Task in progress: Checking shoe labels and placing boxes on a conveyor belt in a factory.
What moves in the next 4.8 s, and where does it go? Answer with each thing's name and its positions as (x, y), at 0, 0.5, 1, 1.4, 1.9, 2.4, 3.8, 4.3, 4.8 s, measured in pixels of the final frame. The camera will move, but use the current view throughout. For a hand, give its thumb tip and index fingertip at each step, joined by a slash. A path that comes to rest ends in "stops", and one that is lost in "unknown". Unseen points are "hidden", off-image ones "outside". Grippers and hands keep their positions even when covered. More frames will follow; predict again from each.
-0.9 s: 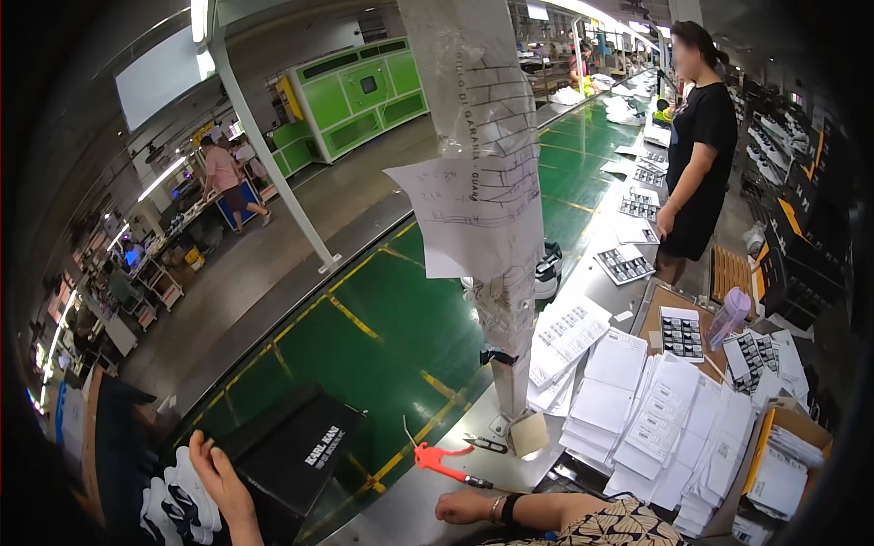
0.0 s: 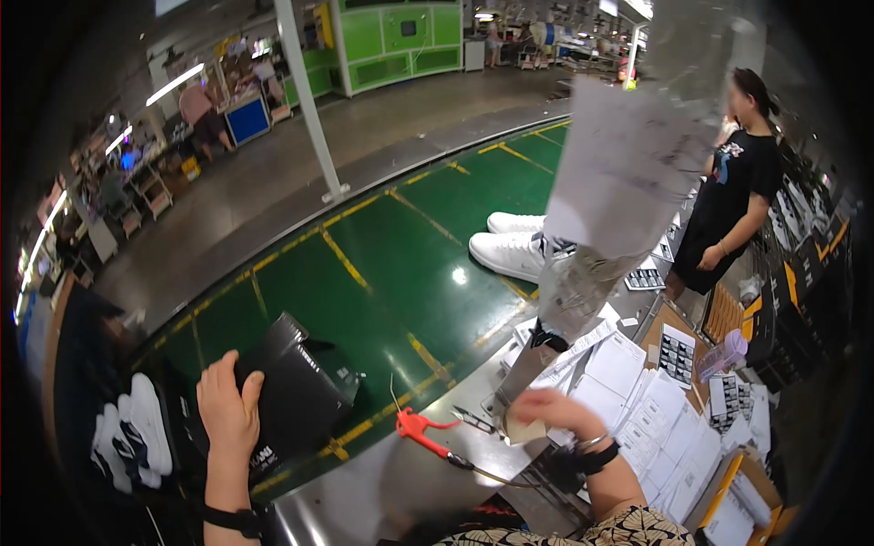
black Karl Kani shoe box: (280, 396) (285, 392) (288, 398) (288, 391) (304, 384) (303, 410) (297, 409) (298, 411) (296, 418)
black-and-white barcode label: hidden hidden hidden hidden hidden (351, 370) (357, 404) (357, 407) (351, 410)
left hand: (257, 377)/(234, 355) (250, 350)/(229, 332) (241, 352)/(223, 336) (249, 350)/(229, 331) (279, 360)/(270, 343) (329, 410)/(318, 402) (332, 422)/(316, 435) (335, 414)/(313, 410) (358, 426)/(308, 374)
right hand: (517, 411)/(511, 413) (564, 288)/(564, 288) (573, 245)/(574, 259) (600, 236)/(587, 240) (700, 332)/(710, 280) (390, 452)/(370, 381) (362, 390)/(350, 367) (359, 402)/(348, 347) (365, 411)/(350, 369)

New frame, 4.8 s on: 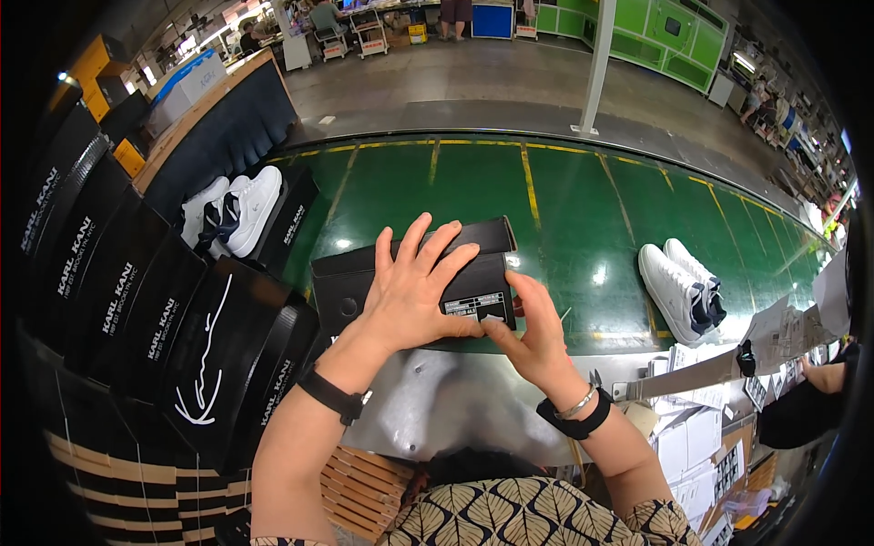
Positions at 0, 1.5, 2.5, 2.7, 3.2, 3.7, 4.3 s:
black Karl Kani shoe box: (414, 283) (448, 314) (460, 257) stops
pair of white sneakers: (681, 289) (681, 289) (674, 298) (677, 294) (583, 198) (465, 209) (460, 202)
left hand: (475, 326)/(472, 251) (479, 404)/(508, 383) (473, 414)/(467, 391) (476, 408)/(473, 380) (486, 398)/(483, 371) (470, 458)/(467, 438) (427, 474)/(424, 461)
right hand: (493, 317)/(513, 272) (656, 289)/(661, 284) (695, 308)/(705, 299) (706, 298)/(707, 296) (617, 197)/(626, 204) (480, 202)/(490, 191) (475, 284)/(473, 267)

